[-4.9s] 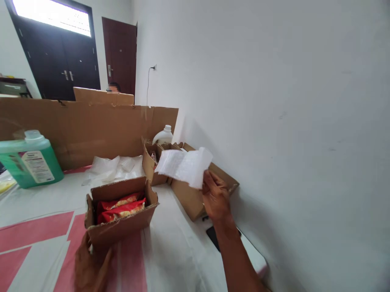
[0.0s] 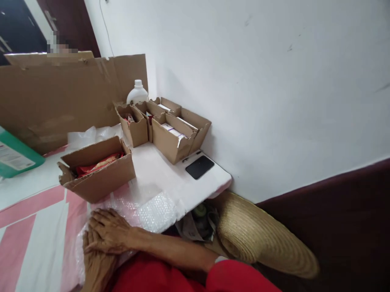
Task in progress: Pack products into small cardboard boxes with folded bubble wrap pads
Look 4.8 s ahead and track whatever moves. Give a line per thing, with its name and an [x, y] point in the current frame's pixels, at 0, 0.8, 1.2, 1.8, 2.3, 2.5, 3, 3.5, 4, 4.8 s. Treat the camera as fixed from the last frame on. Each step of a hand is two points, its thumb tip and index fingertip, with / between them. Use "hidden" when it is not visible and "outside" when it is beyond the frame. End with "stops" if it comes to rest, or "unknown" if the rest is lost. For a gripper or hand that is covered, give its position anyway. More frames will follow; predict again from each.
large bubble wrap sheet: [131, 223] [125, 221] [122, 223] [125, 228] [123, 212] [122, 211] [122, 211] [120, 209] [125, 214] [145, 197]
left hand: [117, 236]/[110, 218] [92, 232]/[79, 218] [101, 282]/[96, 248] [75, 280]/[87, 253] [83, 237]/[81, 239] [82, 235]/[78, 234] [108, 247]/[108, 229] [108, 251]/[104, 232] [108, 250]/[114, 239] [135, 210]/[133, 204]
right hand: [84, 246]/[87, 219] [147, 194]/[148, 177] [171, 231]/[157, 200] [169, 206]/[162, 204] [162, 192]/[165, 196] [163, 190]/[166, 193] [134, 228]/[133, 205] [153, 201]/[151, 185] [119, 244]/[119, 236] [152, 196]/[153, 195]

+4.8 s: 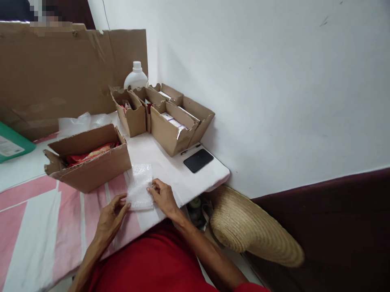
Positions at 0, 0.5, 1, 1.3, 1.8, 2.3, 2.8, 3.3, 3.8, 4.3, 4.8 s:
cardboard box with red snack packets: [89, 159] [89, 159] [89, 159] [89, 159] [89, 159] [89, 159] [89, 159] [89, 159] [84, 162] [80, 157] [94, 163]
large bubble wrap sheet: [140, 190] [142, 187] [143, 186] [143, 189] [143, 194] [143, 197] [142, 195] [142, 189] [85, 156] [87, 156] [92, 154]
left hand: [130, 203]/[128, 196] [131, 203]/[128, 193] [132, 210]/[141, 207] [134, 197]/[138, 193] [137, 180]/[138, 173] [143, 198]/[146, 182] [142, 207]/[137, 187] [125, 199]/[124, 184] [88, 189]/[80, 177] [84, 184]/[74, 170] [87, 184]/[66, 174]
right hand: [148, 189]/[149, 188] [152, 188]/[153, 176] [147, 189]/[144, 188] [153, 189]/[147, 197] [151, 190]/[150, 186] [139, 199]/[140, 179] [141, 207]/[142, 182] [146, 188]/[143, 189] [83, 156]/[84, 159] [81, 167]/[88, 158] [128, 147]/[130, 140]

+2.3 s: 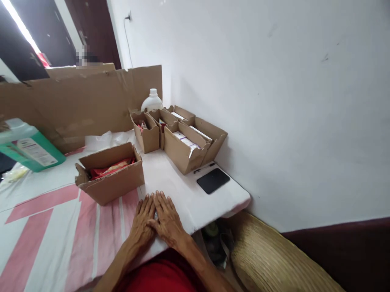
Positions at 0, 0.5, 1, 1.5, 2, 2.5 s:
cardboard box with red snack packets: [111, 174] [111, 174] [111, 174] [105, 175] [103, 171] [112, 176]
large bubble wrap sheet: [154, 215] [153, 212] [154, 206] [105, 168] [107, 169] [111, 168]
left hand: [154, 215]/[157, 199] [152, 226]/[149, 203] [138, 214]/[138, 198] [106, 200]/[101, 189] [103, 195]/[97, 181] [105, 195]/[88, 184]
right hand: [150, 216]/[152, 195] [152, 225]/[154, 198] [158, 205]/[155, 205] [104, 169]/[105, 172] [102, 180]/[108, 171] [143, 163]/[145, 156]

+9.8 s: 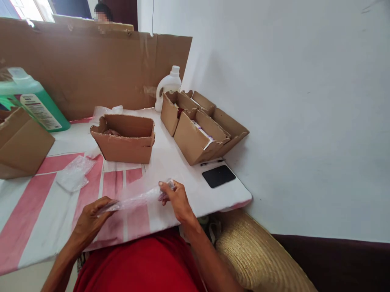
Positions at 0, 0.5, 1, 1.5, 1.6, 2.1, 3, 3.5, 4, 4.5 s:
small cardboard box with brownish packets: [124, 139] [124, 139] [124, 139] [124, 139] [124, 139] [124, 139] [125, 149] stops
clear bubble wrap sheet: [135, 200] [130, 195] [129, 199] [130, 201] [129, 198] [134, 204] [127, 207] [136, 205] [132, 208] [128, 196]
left hand: [118, 208]/[119, 208] [113, 204]/[115, 189] [110, 209]/[115, 207] [126, 227]/[127, 219] [123, 221]/[126, 210] [126, 205]/[119, 187] [115, 178]/[101, 164] [113, 238]/[115, 214] [96, 232]/[105, 222] [101, 203]/[100, 203]
right hand: [159, 183]/[164, 188] [150, 185]/[152, 180] [149, 177]/[155, 183] [152, 174]/[156, 162] [133, 187]/[138, 170] [142, 196]/[150, 176] [147, 165]/[156, 149] [160, 230]/[154, 201] [164, 214]/[159, 210] [157, 183]/[159, 186]

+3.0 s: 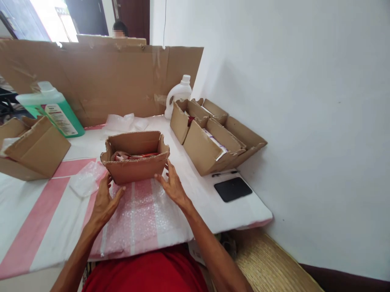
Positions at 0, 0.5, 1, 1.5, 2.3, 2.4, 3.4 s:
clear bubble wrap sheet: [135, 217] [143, 215] [140, 219] [136, 205] [139, 203] [140, 206] [140, 219]
left hand: [124, 186]/[111, 171] [120, 250]/[123, 224] [103, 242]/[113, 232] [110, 211]/[108, 211] [126, 225]/[127, 206] [130, 231]/[131, 212] [125, 243]/[128, 218]
right hand: [156, 174]/[165, 158] [168, 245]/[162, 213] [173, 229]/[168, 223] [166, 194]/[168, 197] [157, 217]/[160, 193] [162, 212]/[164, 190] [139, 237]/[137, 236]

